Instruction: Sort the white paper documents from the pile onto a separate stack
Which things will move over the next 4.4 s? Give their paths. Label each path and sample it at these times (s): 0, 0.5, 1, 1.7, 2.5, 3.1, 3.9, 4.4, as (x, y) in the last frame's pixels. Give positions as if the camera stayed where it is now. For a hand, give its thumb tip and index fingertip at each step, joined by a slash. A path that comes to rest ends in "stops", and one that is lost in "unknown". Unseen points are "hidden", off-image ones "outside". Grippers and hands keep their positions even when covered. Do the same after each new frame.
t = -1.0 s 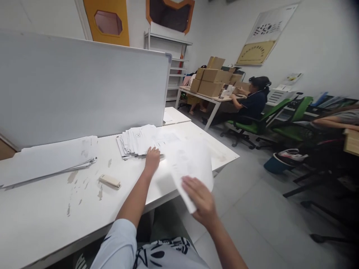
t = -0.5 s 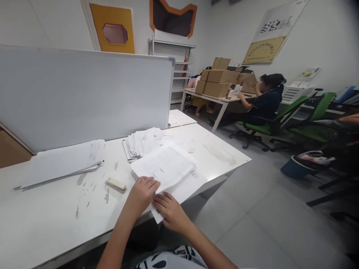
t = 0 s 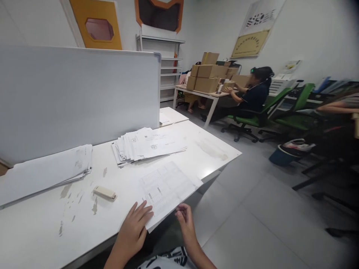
white document with printed table: (165, 191) (172, 195) (164, 204) (144, 190) (135, 247) (134, 218) (143, 201) (143, 200)
left hand: (140, 226)/(155, 216) (142, 239)/(144, 246) (142, 209)/(144, 203) (117, 197)/(115, 198) (113, 260)/(113, 250) (99, 259)/(94, 252) (107, 212)/(113, 197) (110, 211)/(113, 194)
right hand: (179, 210)/(178, 209) (182, 199)/(177, 194) (185, 205)/(180, 201) (176, 174)/(176, 166) (178, 201)/(177, 193) (168, 178)/(163, 170) (175, 180)/(173, 170) (175, 181)/(172, 172)

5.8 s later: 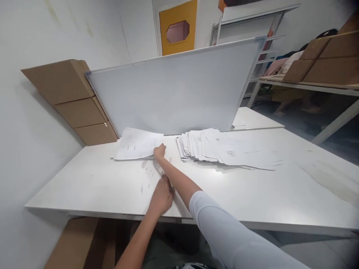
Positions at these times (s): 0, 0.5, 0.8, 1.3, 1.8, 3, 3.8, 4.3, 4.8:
white document with round stamp: (244, 151) (244, 151) (243, 146) (233, 147) (222, 170) (220, 183) (223, 178) (217, 181) (232, 193)
small cream stapler: (168, 182) (174, 174) (175, 175) (178, 176) (183, 176) stops
left hand: (173, 189)/(170, 173) (173, 184)/(167, 168) (173, 184)/(171, 169) (173, 184)/(169, 170) (193, 173)/(199, 169) (196, 176)/(193, 171) (186, 180)/(182, 175) (183, 179)/(180, 177) (189, 182)/(184, 177)
right hand: (156, 148)/(162, 142) (181, 145)/(183, 136) (235, 165)/(233, 156) (239, 160)/(232, 157) (223, 192)/(217, 191) (210, 224)/(205, 204) (269, 173)/(264, 171) (257, 178)/(254, 177) (274, 181)/(270, 178)

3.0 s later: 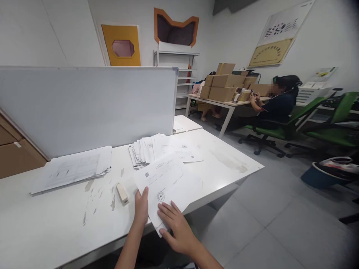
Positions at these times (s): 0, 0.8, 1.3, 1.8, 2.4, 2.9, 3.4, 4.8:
white document with round stamp: (163, 187) (163, 182) (161, 186) (170, 193) (165, 195) (153, 237) (158, 232) (166, 207)
left hand: (148, 187)/(145, 182) (135, 195)/(132, 191) (135, 195)/(133, 194) (140, 196)/(135, 192) (134, 196)/(132, 192) (112, 250)/(115, 248) (123, 250)/outside (133, 226)/(131, 217)
right hand: (164, 232)/(157, 213) (196, 167)/(193, 167) (191, 173)/(190, 173) (198, 172)/(197, 171) (196, 172)/(195, 175) (187, 208)/(190, 211) (188, 204)/(189, 205) (191, 186)/(191, 186)

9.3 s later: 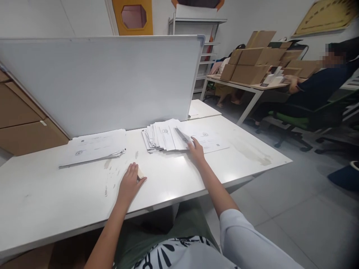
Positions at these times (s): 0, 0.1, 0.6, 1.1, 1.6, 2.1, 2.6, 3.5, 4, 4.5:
white document with round stamp: (190, 137) (192, 138) (202, 145) (185, 164) (187, 165) stops
left hand: (145, 177)/(139, 164) (146, 177)/(140, 165) (146, 177)/(147, 164) (149, 172)/(150, 162) (148, 170)/(151, 162) (149, 170)/(151, 163) (149, 171)/(150, 164) stops
right hand: (189, 143)/(190, 137) (193, 141)/(192, 138) (205, 157)/(202, 155) (186, 190)/(181, 184) (184, 187)/(179, 182) stops

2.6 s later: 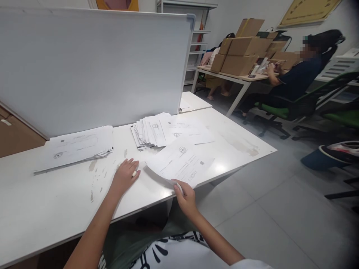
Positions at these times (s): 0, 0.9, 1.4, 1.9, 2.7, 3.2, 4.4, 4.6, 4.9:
white document with round stamp: (179, 163) (180, 162) (180, 162) (180, 162) (177, 169) (167, 173) (160, 172) (165, 173) (162, 174)
small cream stapler: (135, 173) (134, 172) (135, 172) (135, 172) (135, 172) (126, 169) (129, 170) (130, 171) (127, 169)
left hand: (139, 171)/(140, 163) (138, 170)/(140, 165) (139, 170)/(141, 166) (139, 170)/(141, 165) (140, 171)/(141, 166) (135, 168)/(133, 159) (131, 165)/(132, 161) (129, 163)/(131, 158) (136, 181)/(135, 173)
right hand: (176, 186)/(171, 181) (176, 186)/(170, 181) (176, 186)/(170, 182) (176, 186)/(171, 182) (166, 192)/(163, 182) (165, 212)/(156, 202) (138, 224)/(138, 197) (137, 221)/(140, 192) (179, 179)/(182, 165)

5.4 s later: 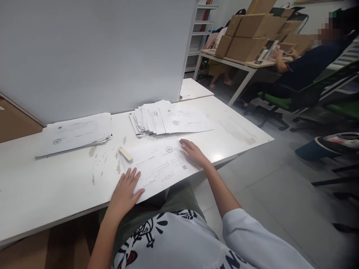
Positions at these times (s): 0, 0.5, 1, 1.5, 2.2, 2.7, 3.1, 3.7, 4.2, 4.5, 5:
white document with round stamp: (163, 166) (161, 166) (162, 169) (160, 170) (175, 180) (80, 136) (73, 137) (75, 130) stops
left hand: (143, 189)/(142, 172) (142, 191)/(142, 173) (133, 169)/(133, 156) (131, 166)/(134, 155) unknown
right hand: (183, 145)/(179, 140) (175, 145)/(172, 137) (177, 148)/(170, 143) (173, 145)/(165, 142) (186, 149)/(180, 149) (199, 142)/(196, 141) (198, 141)/(196, 141) (198, 139)/(195, 139) (194, 138)/(190, 136) (177, 132)/(176, 126) (187, 130)/(183, 131)

